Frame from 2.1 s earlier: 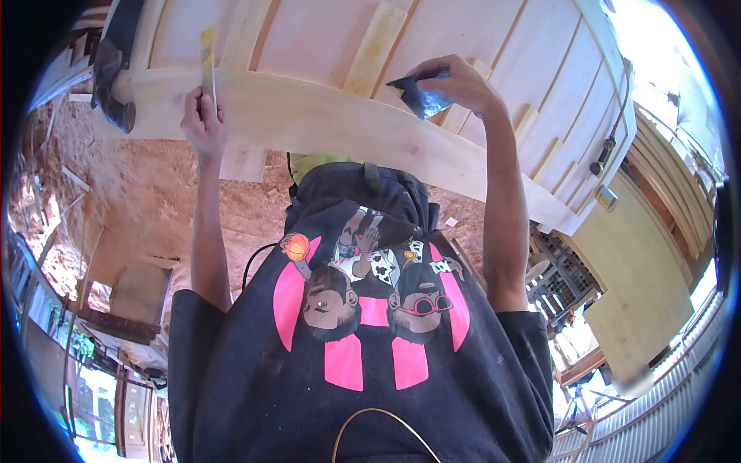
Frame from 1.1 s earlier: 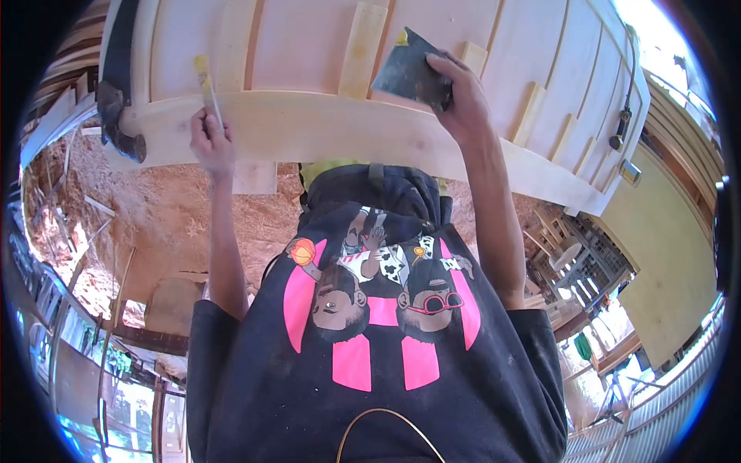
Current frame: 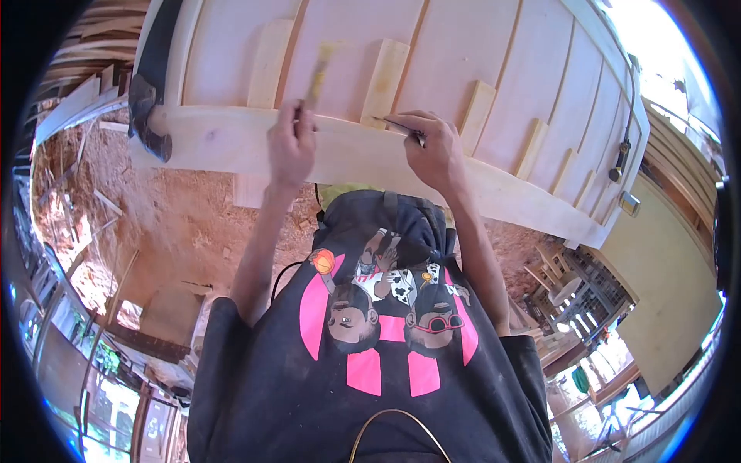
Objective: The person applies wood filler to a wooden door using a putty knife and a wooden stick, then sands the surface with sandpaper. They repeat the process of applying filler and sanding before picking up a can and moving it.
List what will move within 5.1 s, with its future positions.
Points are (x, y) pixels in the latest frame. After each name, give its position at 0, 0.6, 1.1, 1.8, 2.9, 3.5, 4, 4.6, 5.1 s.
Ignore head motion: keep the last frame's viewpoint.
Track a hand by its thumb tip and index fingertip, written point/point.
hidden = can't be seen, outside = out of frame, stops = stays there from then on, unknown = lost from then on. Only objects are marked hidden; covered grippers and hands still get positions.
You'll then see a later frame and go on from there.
wooden stick with yellow filler tip: (310, 100) (267, 117) (268, 114) (268, 115) (294, 106) (330, 104) (248, 101) (179, 131) (181, 130)
dark flat putty knife: (402, 126) (392, 129) (381, 128) (405, 51) (394, 70) (391, 80) (336, 104) (273, 95) (277, 77)
left hand: (309, 112)/(310, 111) (265, 126)/(270, 125) (265, 126)/(269, 124) (265, 127)/(269, 124) (291, 116)/(296, 117) (324, 109)/(339, 113) (245, 117)/(247, 115) (178, 139)/(184, 137) (180, 139)/(186, 137)
right hand: (406, 139)/(389, 119) (395, 140)/(384, 126) (398, 126)/(382, 117) (412, 63)/(398, 49) (394, 90)/(372, 71) (391, 124)/(363, 96) (350, 115)/(316, 98) (274, 113)/(255, 107) (284, 87)/(270, 85)

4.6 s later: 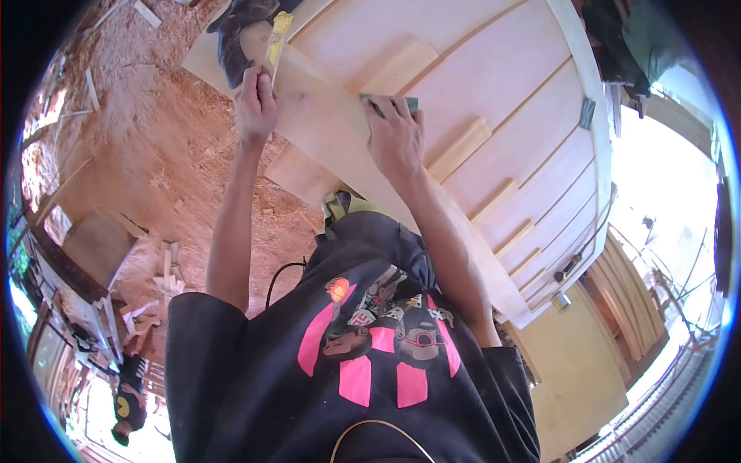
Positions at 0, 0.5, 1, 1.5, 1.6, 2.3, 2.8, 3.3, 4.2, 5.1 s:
wooden stick with yellow filler tip: (270, 66) (270, 66) (269, 65) (270, 67) (270, 67) (269, 68) (268, 68) (268, 68) (264, 69) (501, 269)
dark flat putty knife: (390, 105) (402, 92) (405, 73) (404, 110) (390, 110) (435, 60) (435, 70) (435, 50) (399, 125) (492, 284)
left hand: (264, 73)/(269, 75) (263, 75)/(269, 76) (265, 74)/(270, 77) (264, 75)/(270, 75) (264, 73)/(269, 74) (262, 74)/(268, 74) (263, 74)/(269, 74) (264, 74)/(269, 74) (259, 72)/(260, 70) (503, 270)/(495, 271)
right hand: (379, 120)/(366, 102) (403, 106)/(390, 93) (415, 90)/(401, 74) (399, 131)/(384, 115) (404, 125)/(388, 108) (450, 80)/(434, 63) (448, 79)/(432, 65) (440, 64)/(427, 50) (405, 140)/(393, 119) (467, 289)/(491, 284)

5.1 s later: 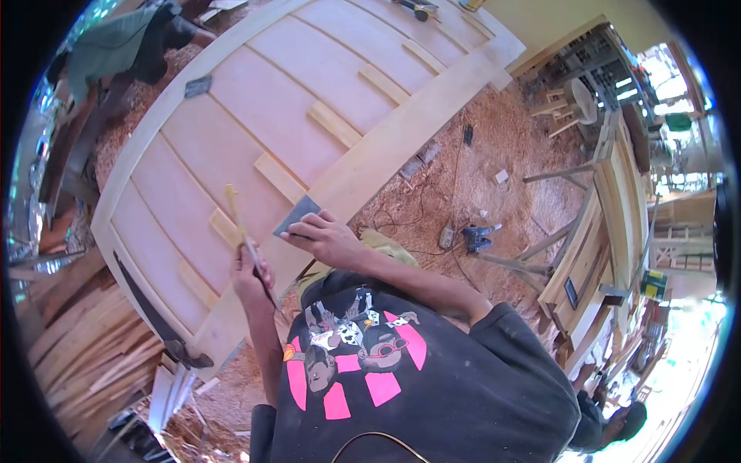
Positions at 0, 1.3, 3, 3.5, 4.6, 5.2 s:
wooden stick with yellow filler tip: (249, 243) (435, 174) (522, 139) (525, 136) (697, 346) (674, 335)
dark flat putty knife: (298, 218) (468, 187) (544, 172) (543, 173) (684, 371) (665, 355)
small yellow metal can: (471, 3) (471, 3) (471, 3) outside hidden (661, 322)
left hand: (244, 245)/(257, 243) (432, 180)/(428, 169) (531, 125)/(524, 103) outside unknown
right hand: (306, 246)/(282, 233) (471, 195)/(476, 189) (522, 171)/(526, 160) (515, 177)/(522, 170) (681, 360)/(680, 356) (668, 347)/(667, 345)

